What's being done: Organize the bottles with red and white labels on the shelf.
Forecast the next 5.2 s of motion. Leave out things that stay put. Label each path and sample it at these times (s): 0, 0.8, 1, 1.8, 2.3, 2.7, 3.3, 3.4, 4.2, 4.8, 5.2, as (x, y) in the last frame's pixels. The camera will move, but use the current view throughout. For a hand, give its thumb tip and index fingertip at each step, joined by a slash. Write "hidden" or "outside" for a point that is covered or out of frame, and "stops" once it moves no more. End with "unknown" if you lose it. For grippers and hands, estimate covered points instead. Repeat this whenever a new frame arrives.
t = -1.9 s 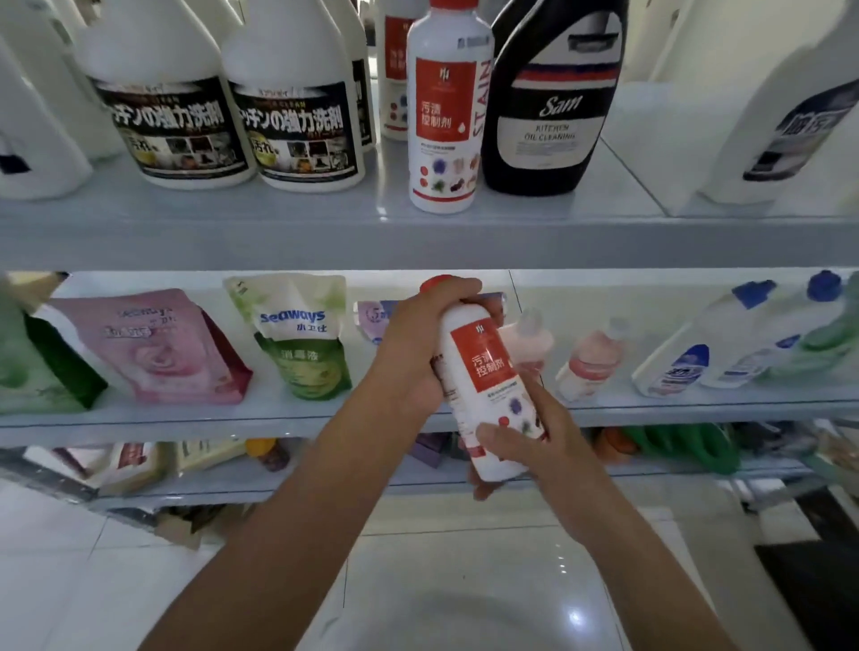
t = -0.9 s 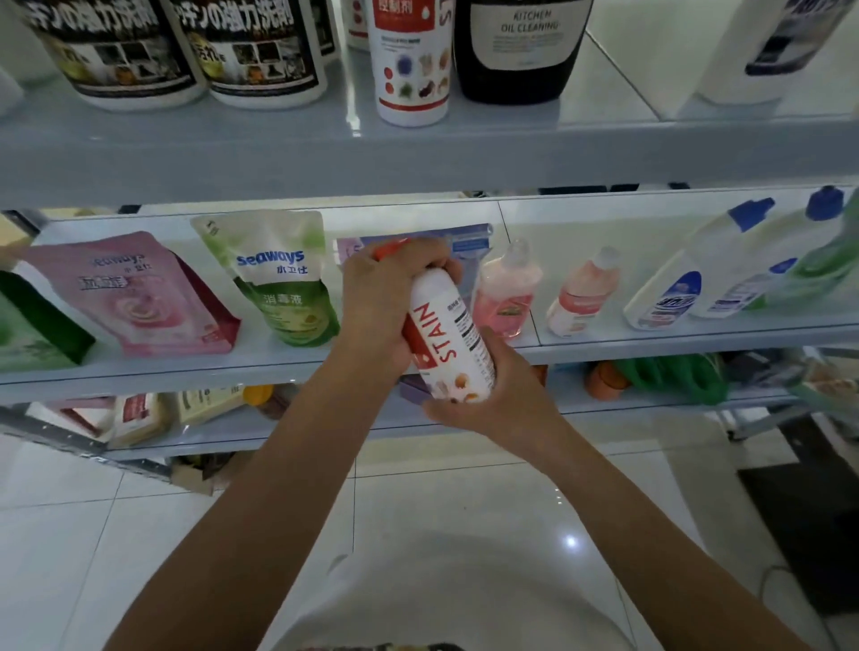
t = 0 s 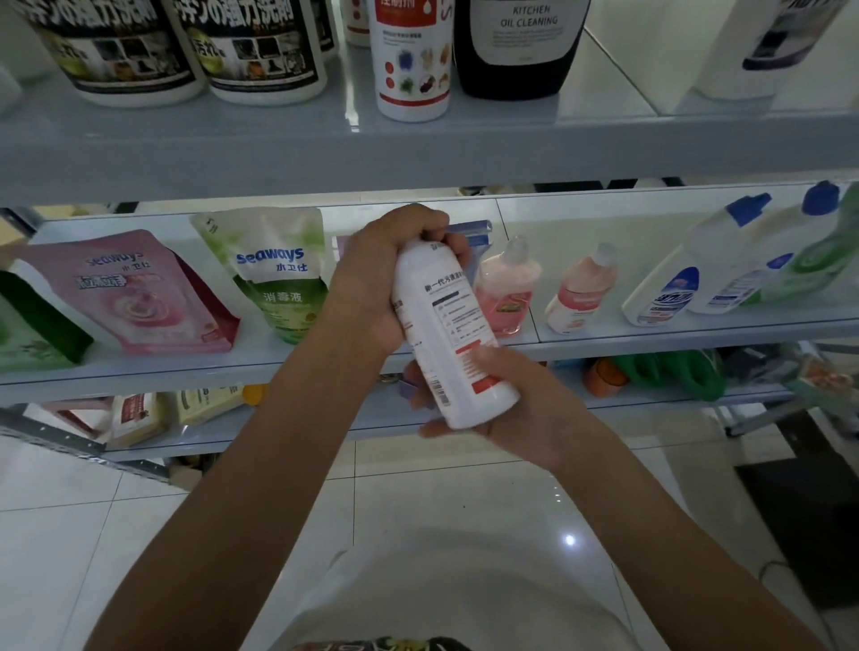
white stain remover bottle with red cap: (448, 329) (441, 305) (435, 301) (425, 235) (501, 64) outside outside outside outside stops
white stain remover bottle with red cap: (412, 38) (412, 38) (412, 38) (412, 38) (412, 38) outside (259, 5) (244, 6) (239, 7) (247, 9) (247, 8)
white stain remover bottle with red cap: (356, 19) (356, 19) (356, 19) (356, 19) (356, 19) (356, 19) (356, 19) (356, 19) (356, 19) outside outside
left hand: (455, 226)/(442, 240) (464, 187)/(451, 207) (452, 187)/(442, 200) (464, 135)/(459, 141) (399, 5)/outside (445, 57)/outside (317, 79)/(246, 4) (303, 81)/(233, 10) (290, 72)/outside (299, 84)/outside (301, 85)/outside
right hand: (431, 375)/(408, 346) (458, 341)/(406, 332) (432, 331)/(410, 317) (423, 312)/(424, 241) (463, 167)/(493, 94) (463, 99)/(500, 28) (364, 66)/(390, 13) (342, 60)/(372, 7) outside outside outside

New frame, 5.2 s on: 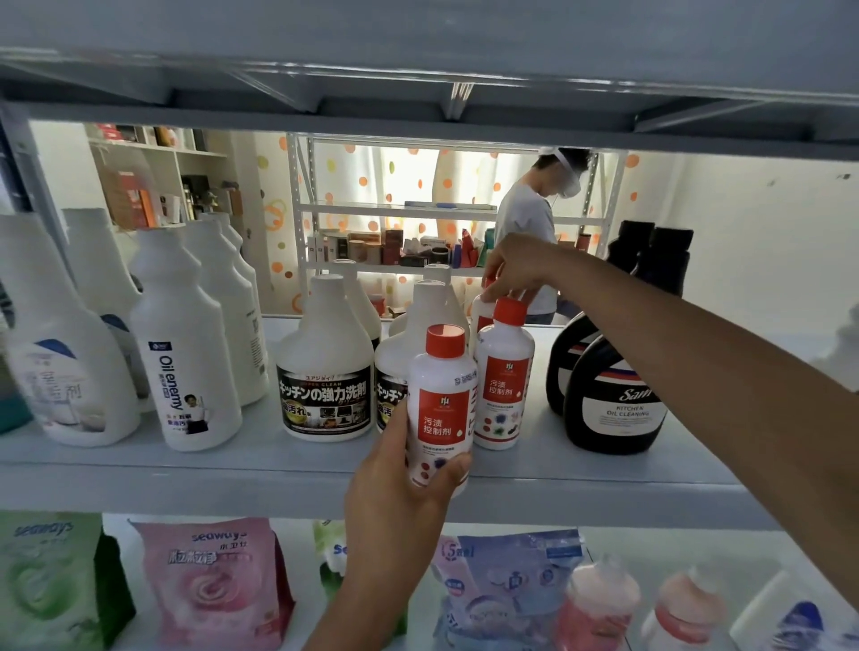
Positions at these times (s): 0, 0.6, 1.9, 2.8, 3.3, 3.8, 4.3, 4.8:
white stain remover bottle with red cap: (442, 409) (451, 409) (486, 365) (477, 336) stops
white stain remover bottle with red cap: (485, 311) (526, 271) (683, 487) outside outside outside outside outside
left hand: (471, 460)/(429, 399) (487, 461)/(447, 404) (534, 415)/(481, 367) outside outside outside outside outside
right hand: (482, 304)/(484, 291) (521, 235)/(525, 219) (726, 461)/(729, 424) (732, 596)/(705, 590) (694, 616)/(708, 643) (714, 629)/(707, 644) (723, 623)/(724, 648) (715, 593)/(717, 617)

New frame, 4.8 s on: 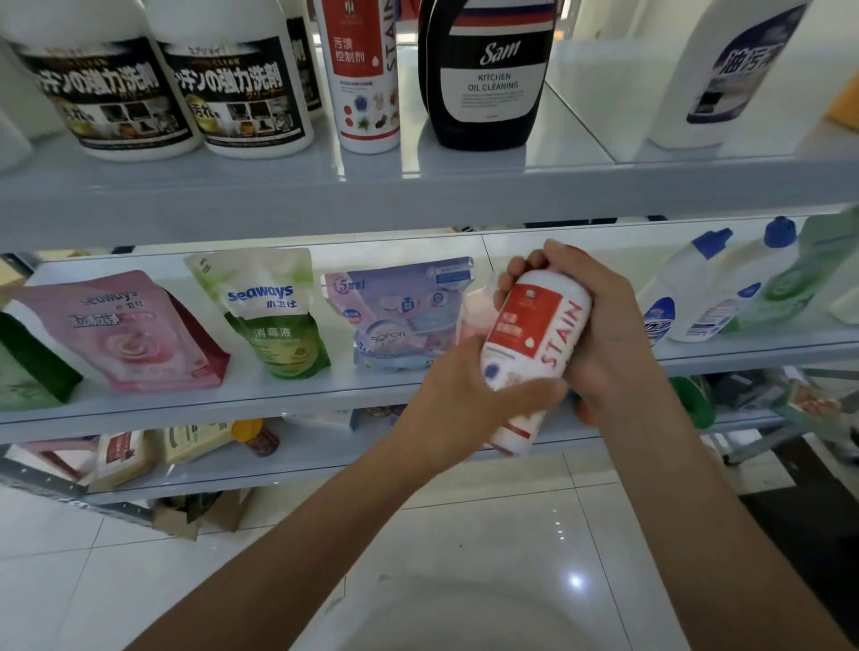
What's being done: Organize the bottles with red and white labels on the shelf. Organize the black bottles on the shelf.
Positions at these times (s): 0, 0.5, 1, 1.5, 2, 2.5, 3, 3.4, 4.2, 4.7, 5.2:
white stain remover bottle with red cap: (532, 349) (512, 353) (509, 339) (492, 309) (429, 199) (371, 61) (364, 51) (347, 53) (348, 70) stops
black Sam kitchen cleaner bottle: (490, 51) (490, 51) (490, 51) (490, 51) (490, 51) (490, 51) (490, 51) (490, 51) outside (478, 314) (490, 353)
left hand: (560, 376)/(530, 350) (504, 300)/(531, 298) (470, 323)/(543, 350) (440, 315)/(516, 352) (454, 287)/(416, 230) (352, 214)/(314, 174) (356, 206)/(318, 163) (357, 207)/(317, 163) (374, 235)/(350, 167) (539, 180)/(550, 165) (527, 272)/(507, 266)
right hand: (534, 244)/(530, 262) (499, 279)/(487, 296) (544, 243)/(513, 258) (530, 217)/(482, 220) (383, 259)/(434, 167) (341, 116)/(378, 36) (335, 108)/(375, 36) (319, 111)/(358, 43) (457, 113)/(519, 59) (484, 395)/(444, 341) (457, 430)/(482, 366)

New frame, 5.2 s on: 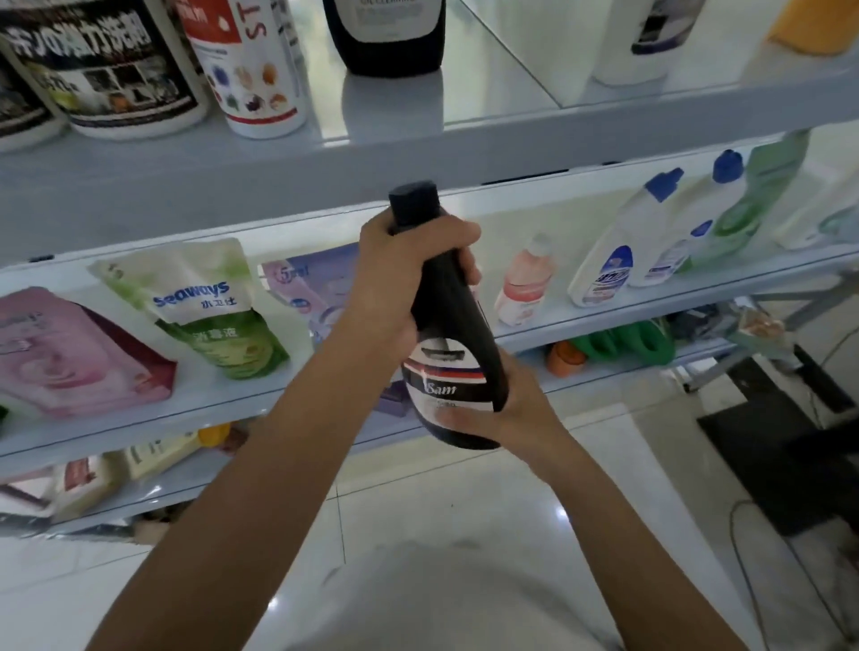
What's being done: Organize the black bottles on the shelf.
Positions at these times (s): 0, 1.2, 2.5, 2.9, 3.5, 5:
black Sam kitchen cleaner bottle: (450, 333) (481, 350) (459, 368) (475, 297) (510, 283) (543, 277)
left hand: (478, 242)/(454, 239) (470, 197)/(448, 222) (516, 218)/(496, 253) (525, 143)/(535, 88) (510, 187)/(520, 96) (530, 201)/(532, 129)
right hand: (425, 418)/(445, 345) (481, 420)/(431, 357) (466, 452)/(411, 365) (426, 369)/(464, 268) (460, 351)/(517, 260) (487, 329)/(552, 244)

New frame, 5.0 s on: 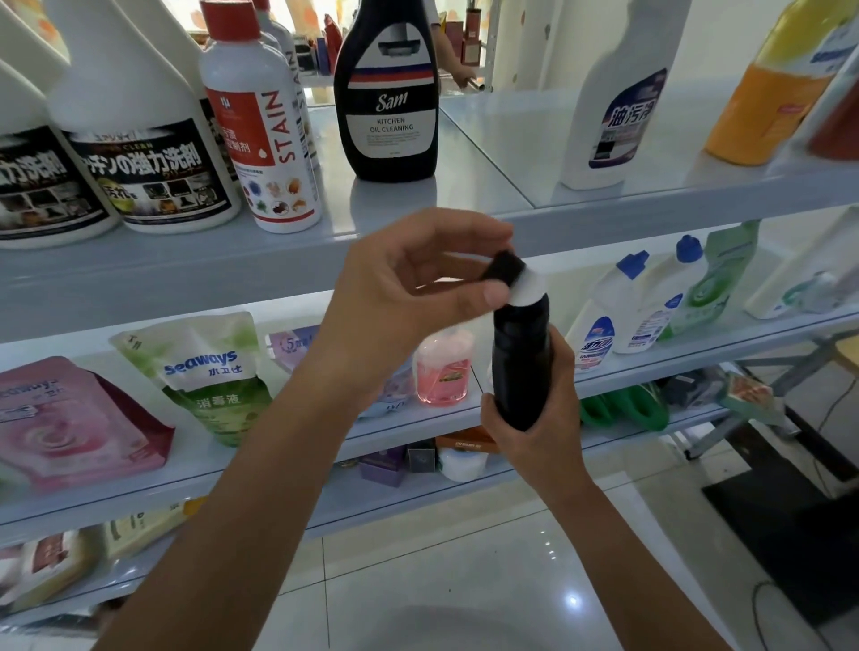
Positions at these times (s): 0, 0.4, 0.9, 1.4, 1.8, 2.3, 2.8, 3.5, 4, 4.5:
black Sam kitchen cleaner bottle: (521, 352) (517, 346) (516, 335) (512, 333) (512, 293) (502, 295) (494, 297) (480, 297) (527, 135) (422, 76)
left hand: (503, 293)/(504, 237) (514, 291)/(514, 239) (514, 240)/(549, 191) (528, 177)/(563, 124) (532, 66)/outside outside (482, 5)/outside (473, 11)/outside (410, 176)/(449, 174) (428, 176)/(386, 118)
right hand: (476, 396)/(530, 320) (486, 391)/(530, 317) (478, 395)/(490, 315) (488, 403)/(473, 308) (522, 375)/(460, 294) (505, 347)/(441, 276) (496, 348)/(433, 269) (464, 342)/(402, 279) (537, 207)/(500, 102) (460, 113)/(469, 28)

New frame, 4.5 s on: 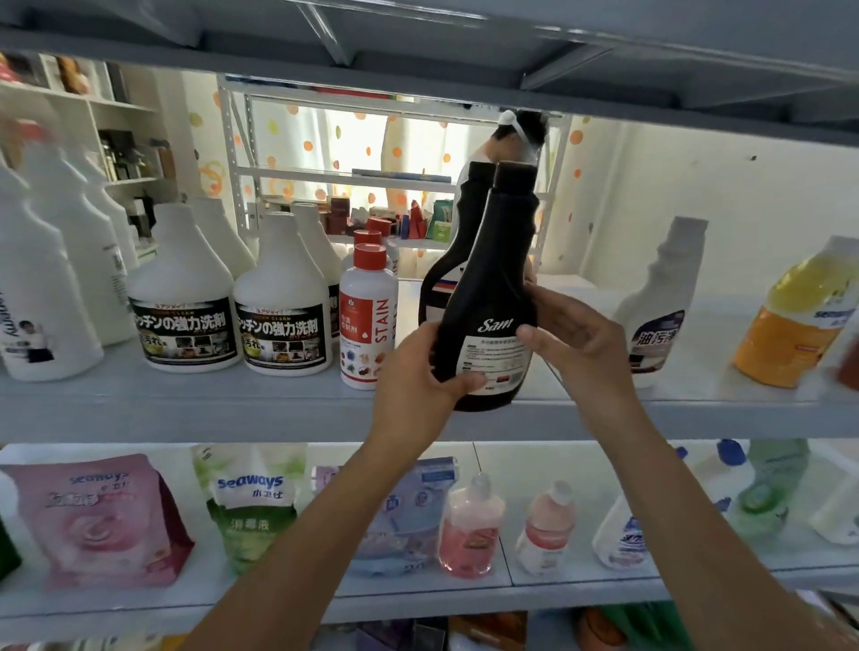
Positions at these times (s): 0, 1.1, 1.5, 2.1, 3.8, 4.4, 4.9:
black Sam kitchen cleaner bottle: (490, 302) (469, 311) (422, 352) (472, 298) (490, 328) stops
black Sam kitchen cleaner bottle: (454, 262) (454, 262) (484, 263) (628, 312) (556, 603) (508, 569) (492, 550)
left hand: (485, 369)/(459, 322) (479, 385)/(439, 337) (432, 416)/(396, 369) (468, 352)/(449, 310) (563, 417)/(512, 421) (531, 381)/(477, 385) (548, 390)/(497, 392)
right hand: (516, 330)/(528, 282) (510, 312)/(511, 304) (437, 317)/(457, 290) (554, 368)/(574, 333) unknown

